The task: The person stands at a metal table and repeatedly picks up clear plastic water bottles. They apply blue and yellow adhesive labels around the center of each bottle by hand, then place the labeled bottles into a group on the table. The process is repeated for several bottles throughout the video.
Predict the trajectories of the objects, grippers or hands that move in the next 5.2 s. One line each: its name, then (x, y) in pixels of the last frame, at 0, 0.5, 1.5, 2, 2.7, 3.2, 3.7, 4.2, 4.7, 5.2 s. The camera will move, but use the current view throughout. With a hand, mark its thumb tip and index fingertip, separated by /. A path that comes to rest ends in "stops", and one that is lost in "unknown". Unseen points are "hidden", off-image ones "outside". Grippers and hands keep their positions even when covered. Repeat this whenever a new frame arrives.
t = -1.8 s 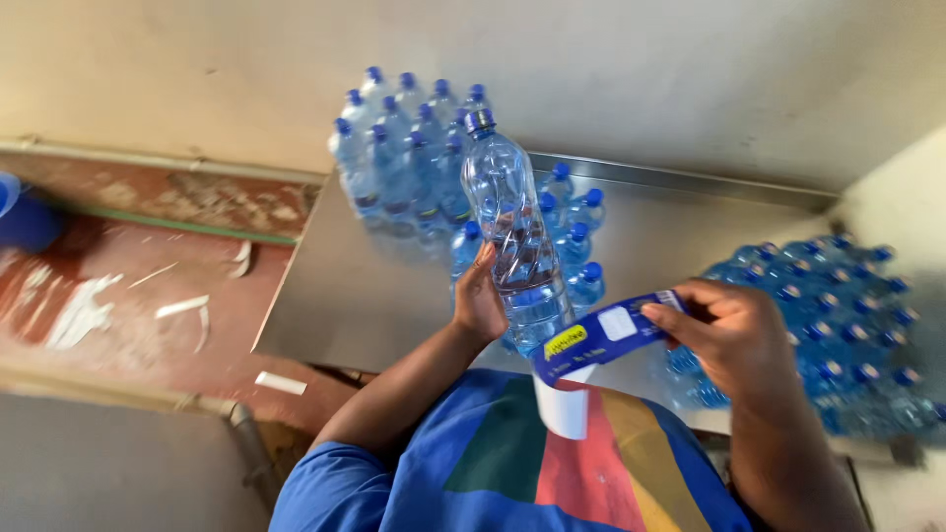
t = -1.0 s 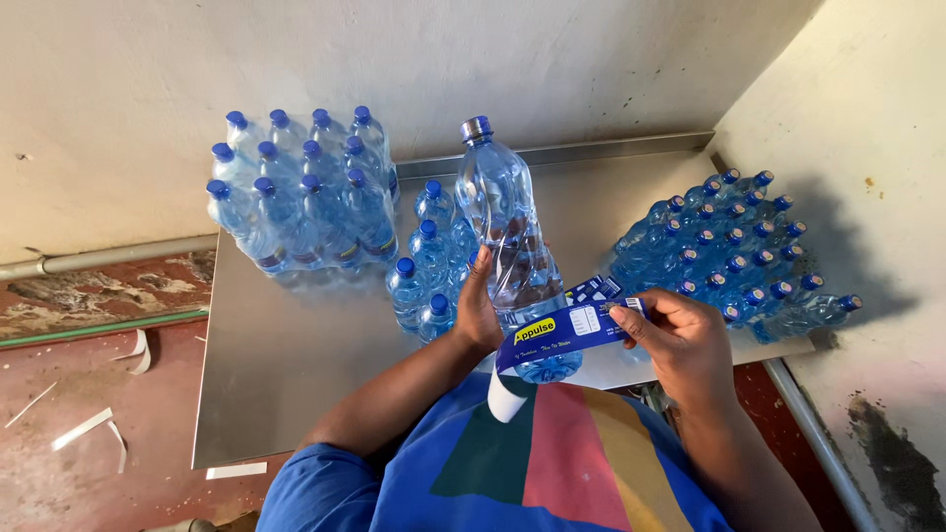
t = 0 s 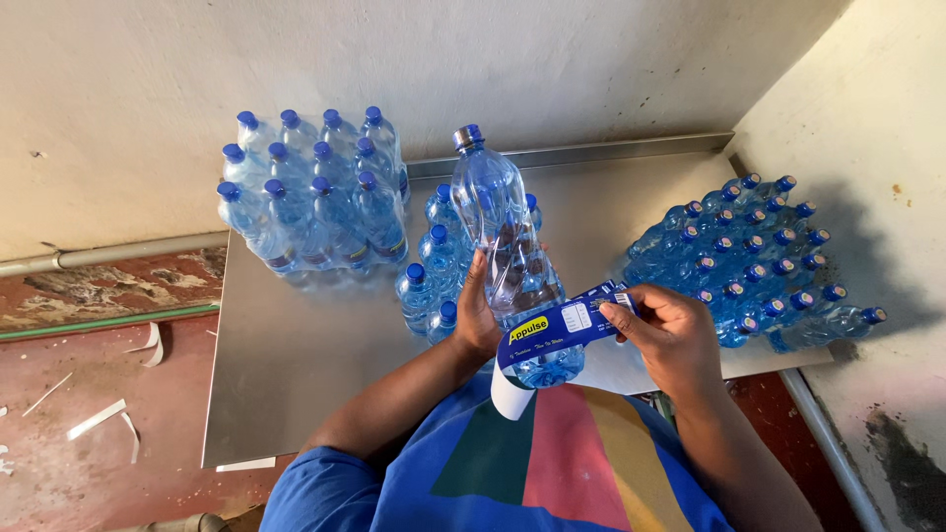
clear water bottle with blue cap: (510, 257) (494, 256) (485, 261) (473, 273) (471, 265) (570, 339) (681, 307) (644, 352) (480, 325) (291, 318)
blue and yellow label: (542, 332) (528, 342) (521, 338) (491, 359) (490, 355) (523, 413) (564, 322) (566, 409) (453, 389) hidden
left hand: (485, 265)/(519, 244) (460, 268)/(508, 239) (461, 269)/(488, 244) (431, 279)/(486, 250) (437, 263)/(507, 240) (492, 367)/(542, 310) (595, 408)/(596, 373) (567, 345)/(625, 392) (435, 352)/(450, 383) (335, 332)/(306, 304)
right hand: (610, 314)/(610, 322) (595, 311)/(593, 320) (580, 354)/(576, 345) (559, 333)/(553, 340) (507, 346)/(512, 303) (602, 307)/(588, 286) (742, 299)/(742, 275) (721, 352)/(666, 302) (484, 334)/(485, 254) (268, 366)/(288, 253)

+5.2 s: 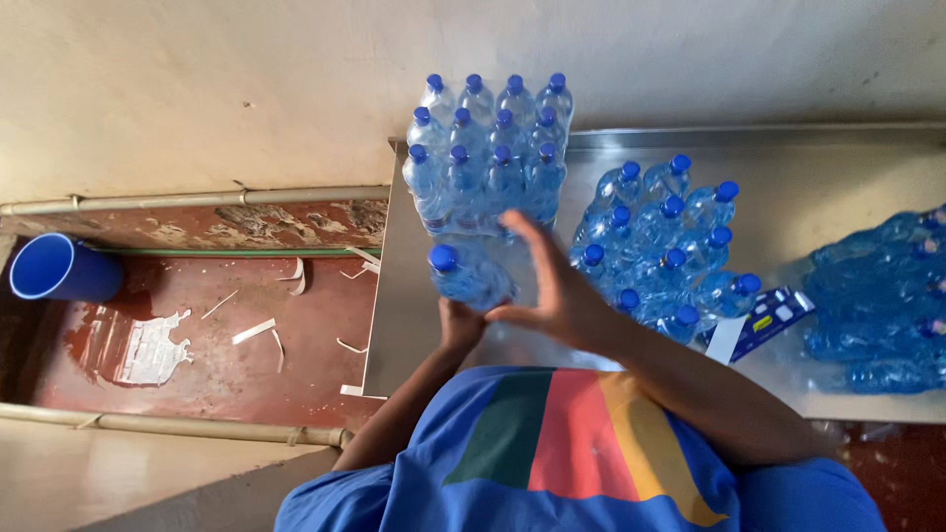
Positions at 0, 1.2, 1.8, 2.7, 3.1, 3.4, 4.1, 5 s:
clear water bottle with blue cap: (470, 281) (414, 230) stops
blue and yellow label: hidden (735, 361) (751, 352) (825, 402) (911, 423) (900, 414) (910, 395) (813, 407)
left hand: (516, 302)/(490, 270) (522, 296)/(484, 288) (658, 430)/(680, 385) (838, 370)/(834, 349) (927, 422)/(942, 406) (903, 407)/(898, 395) (881, 411)/(866, 406) (801, 377)/(764, 402)
right hand: (491, 329)/(514, 224) (702, 362)/(746, 364) (744, 361)/(749, 351) (859, 383)/(868, 389) (910, 406)/(899, 407) (914, 408)/(903, 411) outside/(936, 393) (832, 358)/(815, 365)

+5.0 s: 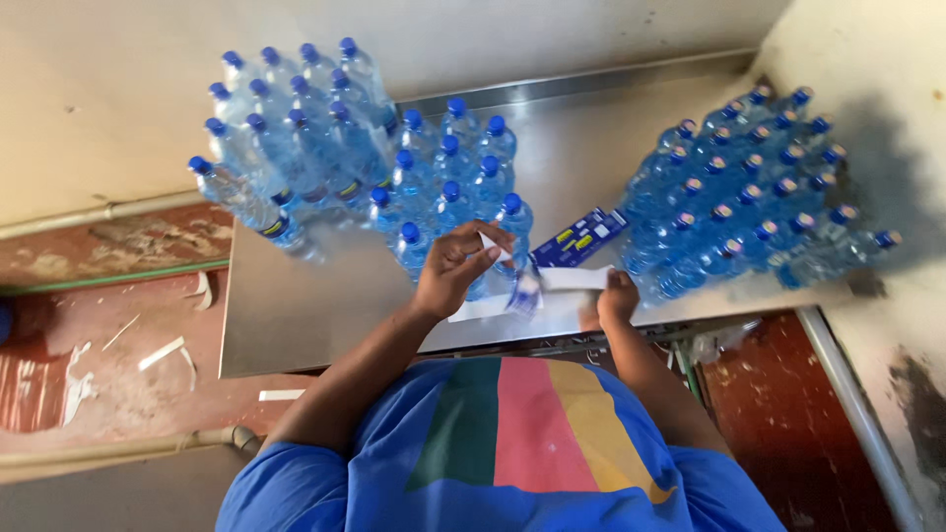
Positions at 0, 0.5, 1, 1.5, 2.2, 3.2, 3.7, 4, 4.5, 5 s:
clear water bottle with blue cap: (467, 265) (467, 265) (467, 265) (469, 265) (425, 238) (453, 220) (445, 218) (444, 226) (413, 204) (458, 241)
blue and yellow label: (520, 281) (485, 258) (539, 259) (646, 299) (580, 314) (478, 312) (472, 312) (465, 320) (472, 291) (442, 314)
white backing strip: (572, 278) (552, 286) stops
left hand: (504, 255)/(486, 285) (483, 247)/(480, 255) (472, 283)/(470, 285) (493, 276)/(439, 256) (396, 239)/(429, 216) (415, 209)/(432, 190) (413, 208)/(437, 185) (406, 212)/(439, 189) (376, 207)/(379, 169) (402, 210)/(465, 212)
right hand: (613, 259)/(605, 269) (545, 250)/(541, 241) (570, 277)/(576, 263) (683, 321)/(678, 315) (640, 303)/(644, 292) (493, 295)/(501, 286) (483, 290)/(490, 281) (474, 296)/(479, 279) (455, 294)/(461, 254) (463, 256)/(461, 290)

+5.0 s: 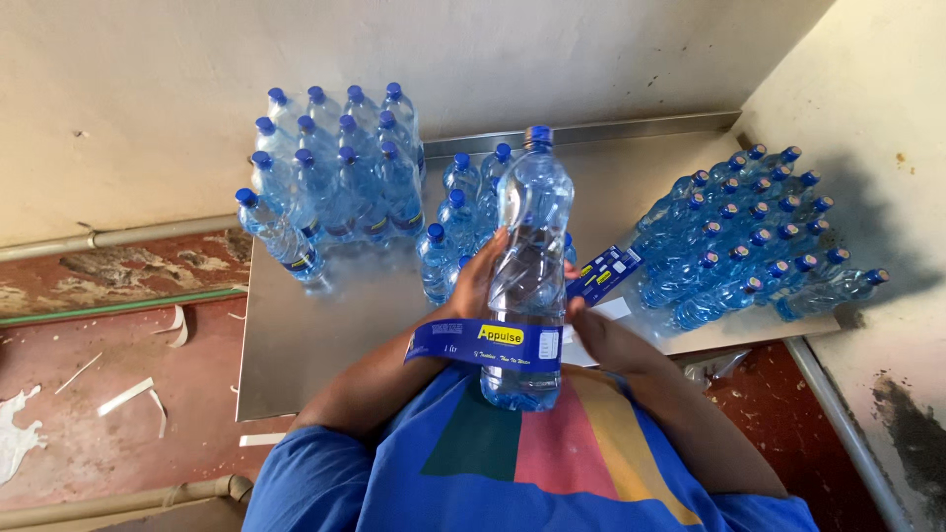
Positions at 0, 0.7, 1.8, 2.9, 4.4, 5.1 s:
clear water bottle with blue cap: (528, 270) (589, 228) (398, 245) (272, 272) stops
blue and yellow label: (500, 343) (502, 266) (400, 289) (298, 294) stops
blue and yellow label: hidden hidden hidden (583, 306) (659, 353) (691, 314)
left hand: (500, 240)/(556, 243) (513, 339)/(516, 306) (389, 322)/(342, 240) (315, 269)/(252, 299) (697, 325)/(706, 320) (683, 326)/(679, 320)
right hand: (561, 284)/(533, 317) (612, 210)/(600, 200) (357, 272)/(382, 204) (592, 305)/(591, 301) (698, 329)/(705, 323) (742, 325)/(719, 298)

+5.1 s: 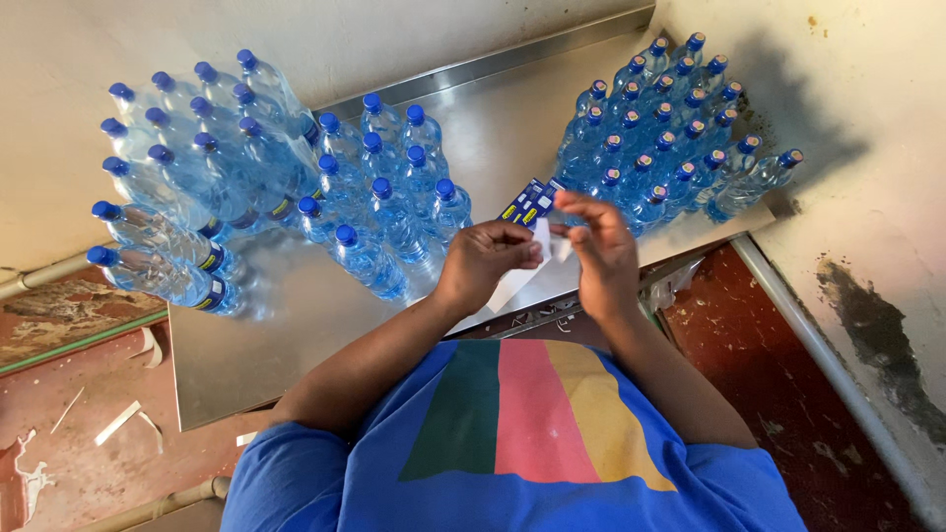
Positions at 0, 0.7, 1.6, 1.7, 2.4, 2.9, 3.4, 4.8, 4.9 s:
clear water bottle with blue cap: (371, 263) (371, 263) (371, 263) (371, 263) (369, 264) (304, 250) (312, 202) (297, 182) (287, 180)
blue and yellow label: (538, 241) (474, 255) (458, 253) (454, 254) (549, 277) (500, 219) (427, 294) (393, 278) (385, 269)
white backing strip: hidden (531, 248) (517, 282) stops
left hand: (539, 254)/(538, 249) (471, 254)/(469, 280) (427, 242)/(427, 239) (401, 256)/(405, 261) (396, 269)/(343, 264) (320, 315)/(330, 262) (291, 244)/(332, 225) (261, 210)/(339, 182) (240, 205)/(335, 176)
right hand: (571, 243)/(558, 219) (570, 207)/(564, 217) (467, 272)/(466, 267) (486, 263)/(488, 253) (549, 259)/(539, 257) (505, 201)/(518, 192) (429, 272)/(439, 268) (380, 242)/(383, 237) (365, 240)/(367, 218)

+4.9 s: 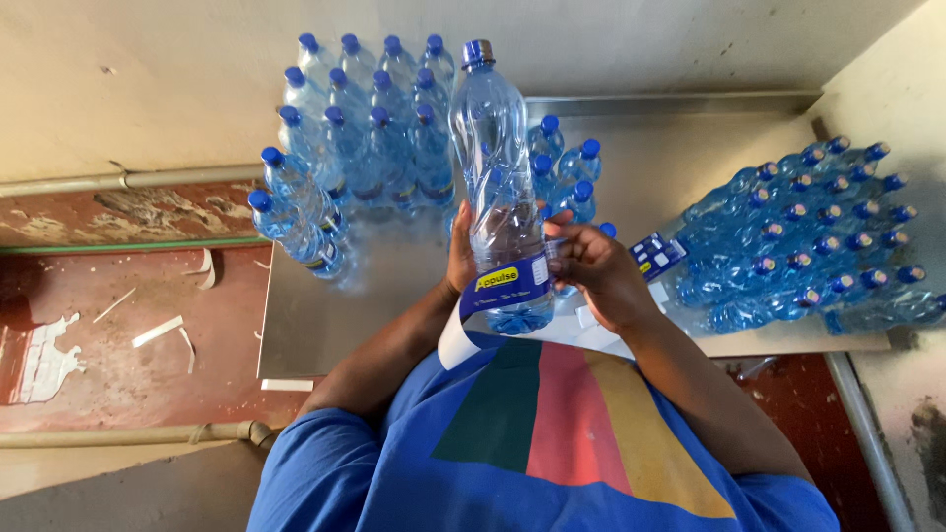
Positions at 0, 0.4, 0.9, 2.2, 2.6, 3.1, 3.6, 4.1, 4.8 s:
clear water bottle with blue cap: (498, 192) (511, 160) (561, 172) (315, 283) (278, 276) stops
blue and yellow label: (503, 282) (512, 249) (514, 252) hidden hidden (317, 296) stops
blue and yellow label: hidden hidden hidden hidden hidden hidden (648, 269) (682, 268) (694, 354)
left hand: (457, 207)/(552, 204) (479, 171)/(514, 165) (437, 193)/(470, 226) (354, 298)/(303, 278) (319, 267)/(251, 277) (348, 290)/(280, 303) (542, 306)/(540, 303) (678, 273)/(672, 270) (723, 317)/(724, 308)
right hand: (548, 270)/(548, 247) (563, 217)/(576, 181) (559, 157)/(560, 133) (324, 312)/(301, 240) (422, 290)/(408, 221) (641, 274)/(637, 265) (621, 278)/(628, 282) (679, 325)/(699, 331) (765, 326)/(750, 314)

